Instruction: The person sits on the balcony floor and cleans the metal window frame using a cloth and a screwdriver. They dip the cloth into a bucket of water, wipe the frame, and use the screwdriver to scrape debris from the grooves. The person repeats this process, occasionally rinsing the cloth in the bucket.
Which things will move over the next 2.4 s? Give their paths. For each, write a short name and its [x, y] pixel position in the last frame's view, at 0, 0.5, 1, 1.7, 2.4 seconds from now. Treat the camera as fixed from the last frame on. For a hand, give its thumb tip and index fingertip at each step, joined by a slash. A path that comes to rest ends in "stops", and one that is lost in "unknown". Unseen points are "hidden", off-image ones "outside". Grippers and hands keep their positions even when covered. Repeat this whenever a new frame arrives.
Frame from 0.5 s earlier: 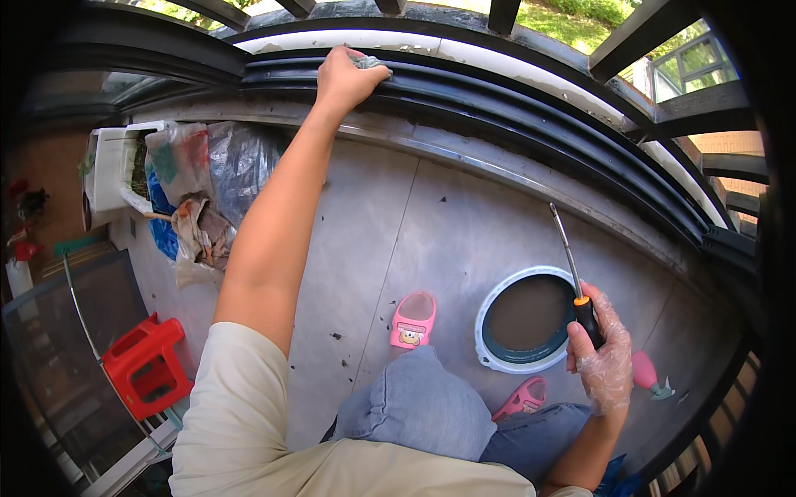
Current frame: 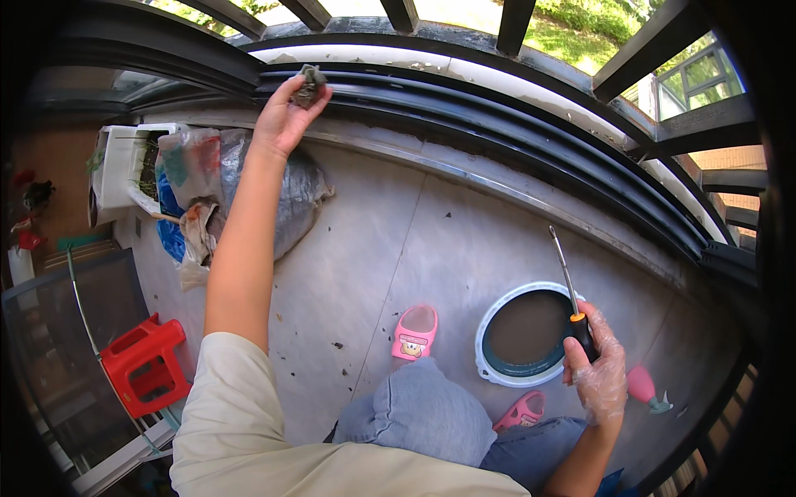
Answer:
crumpled gray cloth: [308, 86] [326, 87] [385, 137] [426, 221] [364, 174]
black and yellow screwdriver: [576, 312] [569, 302] [558, 283] [486, 210] [483, 224]
left hand: [296, 75]/[309, 73] [314, 81]/[329, 78] [359, 120]/[392, 121] [414, 221]/[416, 193] [355, 176]/[372, 163]
right hand: [564, 345]/[575, 306] [560, 335]/[568, 299] [536, 322]/[543, 294] [458, 231]/[455, 218] [461, 238]/[456, 232]

